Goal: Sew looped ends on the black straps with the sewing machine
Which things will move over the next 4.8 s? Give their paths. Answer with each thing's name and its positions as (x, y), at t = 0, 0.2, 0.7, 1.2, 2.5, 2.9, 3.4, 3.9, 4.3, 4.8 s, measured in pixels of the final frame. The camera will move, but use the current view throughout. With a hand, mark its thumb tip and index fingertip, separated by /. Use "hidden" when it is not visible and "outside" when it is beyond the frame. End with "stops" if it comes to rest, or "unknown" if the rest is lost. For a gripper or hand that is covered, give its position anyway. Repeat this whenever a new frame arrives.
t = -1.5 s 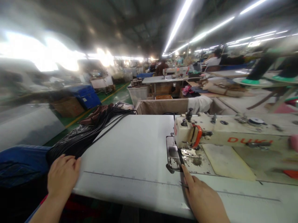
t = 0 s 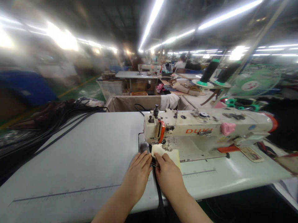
black strap: (159, 193) (157, 184) (155, 173) (154, 169) (154, 164) (152, 156) (151, 150) (150, 148) stops
pale yellow cloth: (167, 155) (171, 159) (174, 158) (177, 153) (185, 147) stops
thread snips: (155, 165) hidden hidden hidden (189, 167) (189, 168) (188, 168) stops
left hand: (148, 166)/(153, 157) (148, 166)/(153, 157) (148, 166)/(152, 156) (148, 166)/(152, 156) (147, 166)/(153, 160) (144, 168)/(153, 159) (146, 167)/(154, 157) (143, 159)/(152, 153) (140, 157)/(151, 150) (141, 156)/(151, 149)
right hand: (159, 164)/(155, 153) (164, 166)/(160, 154) (164, 165)/(161, 153) (170, 157)/(166, 153) (186, 160)/(182, 153) (186, 162)/(181, 156) stops

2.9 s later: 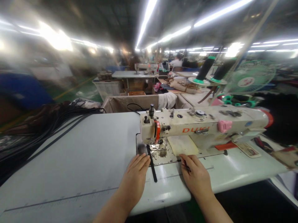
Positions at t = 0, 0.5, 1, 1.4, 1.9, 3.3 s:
black strap: (150, 156) (149, 151) (148, 148) (147, 148) (148, 147) (120, 127)
left hand: (142, 169)/(151, 159) (144, 168)/(152, 158) (141, 160)/(150, 153) (138, 158)/(149, 151) (139, 157)/(149, 150) (140, 147)/(142, 148)

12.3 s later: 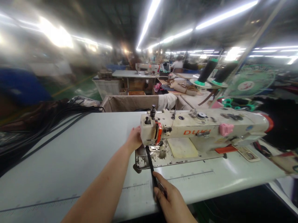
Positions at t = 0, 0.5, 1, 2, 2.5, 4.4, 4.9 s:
black strap: hidden hidden (131, 122) (103, 141) (100, 144) hidden hidden
black strap: (152, 170) (152, 169) (150, 162) (147, 158) (147, 154) hidden hidden
thread snips: (161, 187) (159, 186) (156, 177) (127, 169) (138, 168) hidden hidden
right hand: (155, 186)/(152, 171) (156, 185)/(152, 170) (154, 176)/(150, 169) (124, 162)/(125, 174) (137, 171)/(138, 171) unknown

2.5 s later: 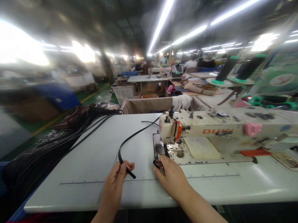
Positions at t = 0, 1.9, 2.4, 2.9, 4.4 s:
thread snips: (158, 164) hidden hidden (171, 177) (180, 179)
left hand: (125, 164)/(129, 165) (92, 161)/(96, 151) unknown

